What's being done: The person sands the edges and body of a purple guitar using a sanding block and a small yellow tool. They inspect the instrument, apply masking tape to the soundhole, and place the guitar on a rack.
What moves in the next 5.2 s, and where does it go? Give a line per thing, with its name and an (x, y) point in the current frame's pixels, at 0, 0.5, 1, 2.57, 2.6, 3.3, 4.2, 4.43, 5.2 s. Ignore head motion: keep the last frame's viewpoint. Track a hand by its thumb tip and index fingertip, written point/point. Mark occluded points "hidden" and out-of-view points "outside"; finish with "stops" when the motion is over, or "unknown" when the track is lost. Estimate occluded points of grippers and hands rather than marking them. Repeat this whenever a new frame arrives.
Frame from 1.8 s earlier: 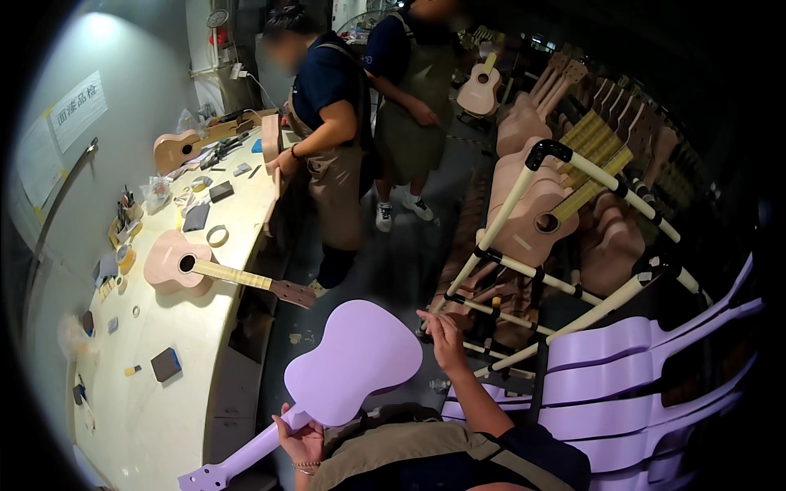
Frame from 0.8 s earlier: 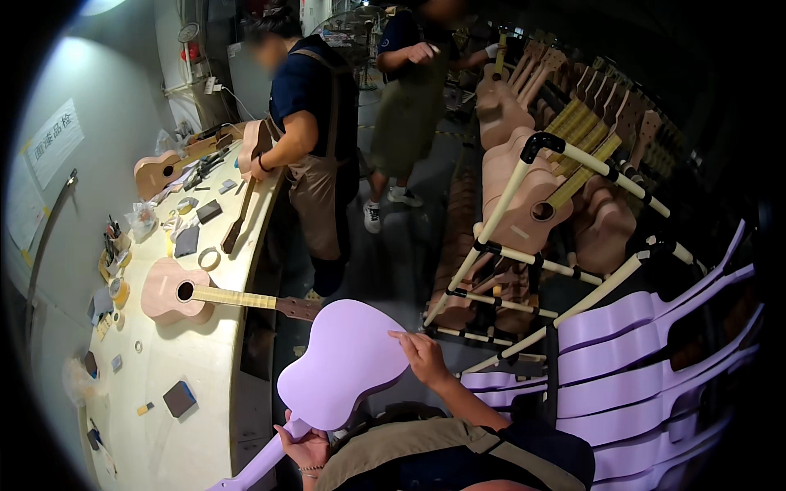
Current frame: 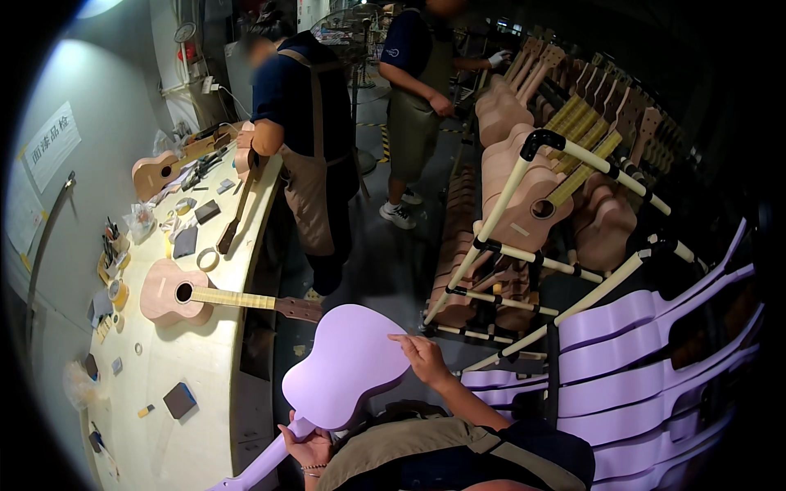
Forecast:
small purple guitar: (345, 367) (347, 369) (353, 366) (357, 382) (356, 382) (355, 379) (338, 384) stops
left hand: (277, 424)/(293, 410) (279, 424)/(296, 412) (285, 420)/(302, 409) (285, 432)/(302, 421) (286, 432)/(302, 421) (284, 429)/(299, 418) (280, 442)/(299, 426) stops
right hand: (404, 339)/(392, 334) (398, 344)/(389, 339) (378, 381)/(365, 378) (370, 402)/(361, 400) (370, 401)/(361, 400) (367, 400)/(358, 398) (376, 378)/(373, 362) (371, 370)/(366, 353) (363, 366)/(363, 349)

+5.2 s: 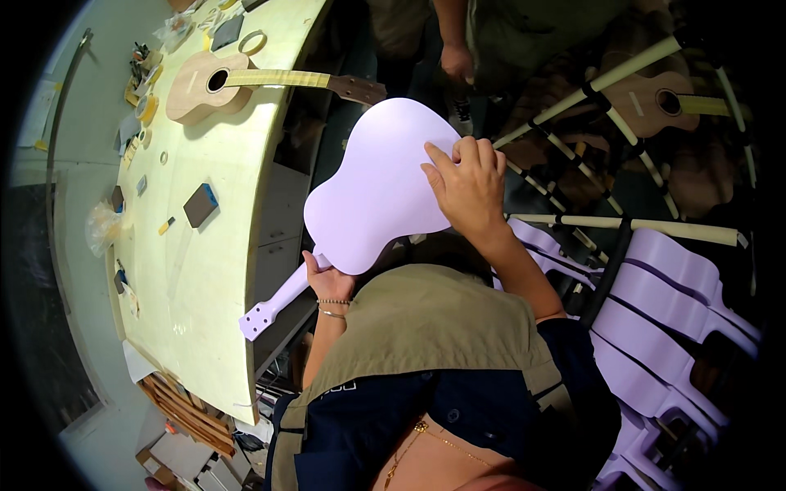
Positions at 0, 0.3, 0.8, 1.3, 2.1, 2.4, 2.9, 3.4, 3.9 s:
small purple guitar: (379, 187) (382, 191) (401, 182) (401, 191) (402, 202) (390, 203) (381, 201) (375, 202) (375, 198)
left hand: (303, 250)/(326, 233) (303, 251)/(328, 234) (308, 245)/(335, 228) (314, 250)/(337, 235) (309, 259)/(335, 242) (306, 267)/(324, 249) (295, 272)/(317, 251) stops
right hand: (427, 172)/(433, 149) (402, 167)/(407, 138) (552, 205)/(553, 180) (460, 261)/(464, 262) (512, 171)/(472, 155) (493, 165)/(457, 147) (433, 151)/(444, 142) (423, 151)/(442, 141) (440, 140)/(437, 135)

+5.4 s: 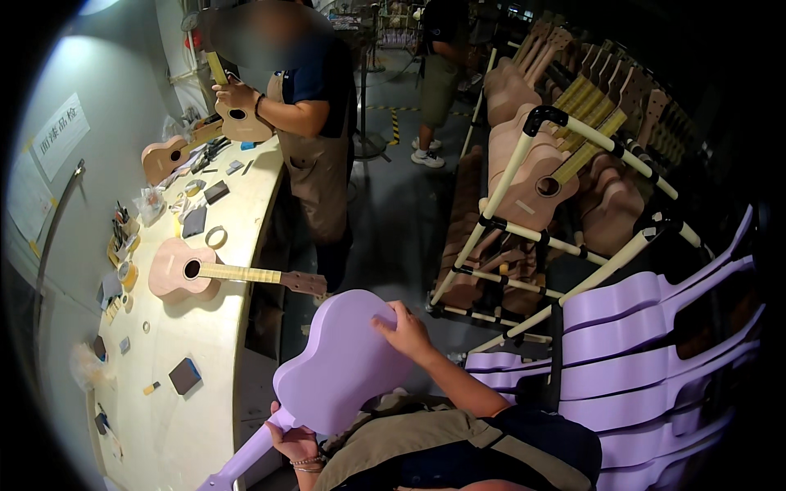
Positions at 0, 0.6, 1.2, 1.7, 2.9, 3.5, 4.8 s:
small purple guitar: (343, 363) (358, 352) (367, 348) (371, 348) (237, 263) (195, 192) (195, 192)
left hand: (264, 421)/(274, 403) (272, 401)/(286, 383) (275, 392)/(293, 374) (278, 381)/(297, 366) (182, 356)/(188, 332) (344, 421)/(342, 420) (342, 432)/(342, 430)
right hand: (371, 323)/(387, 306) (385, 308)/(406, 274) (398, 291)/(411, 250) (411, 315)/(428, 273) (420, 362)/(427, 353) (412, 404)/(411, 414) (414, 402)/(413, 413)

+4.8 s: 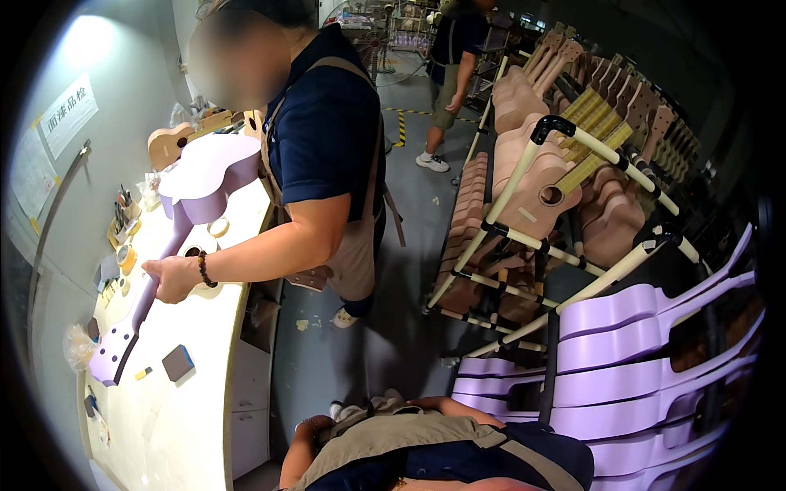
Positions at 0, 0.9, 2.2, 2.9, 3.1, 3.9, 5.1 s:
left hand: (332, 429)/(333, 427) (337, 418)/(331, 414) (341, 397)/(340, 398) (344, 396)/(341, 397) (348, 394)/(346, 395) (336, 397)/(332, 395) (333, 403)/(330, 406)

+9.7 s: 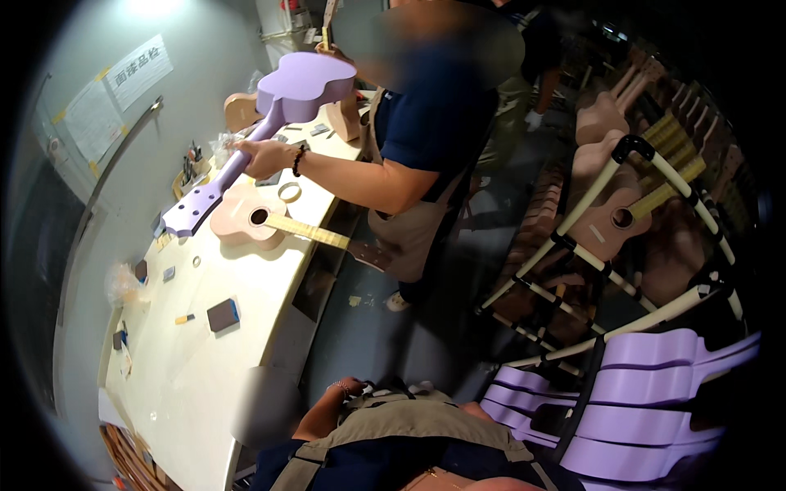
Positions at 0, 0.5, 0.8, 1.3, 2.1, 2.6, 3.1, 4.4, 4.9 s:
small purple guitar: (303, 85) (303, 85) (303, 85) (303, 85) (303, 85) (303, 85) (303, 85) (224, 114) (164, 220)
left hand: (368, 384)/(364, 386) (370, 381)/(366, 383) (365, 384)/(363, 385) (366, 380)/(363, 382) (369, 383)/(366, 385) (366, 388)/(361, 388) (356, 384)/(353, 385) (221, 229)/(226, 217) (144, 352)/(150, 325)
right hand: (453, 405)/(454, 411) (455, 398)/(455, 404) (452, 393)/(453, 399) (445, 392)/(446, 398) (433, 382)/(433, 387) (437, 387)/(438, 391) (430, 387)/(431, 390) (437, 347)/(438, 350) (374, 331)/(375, 330)

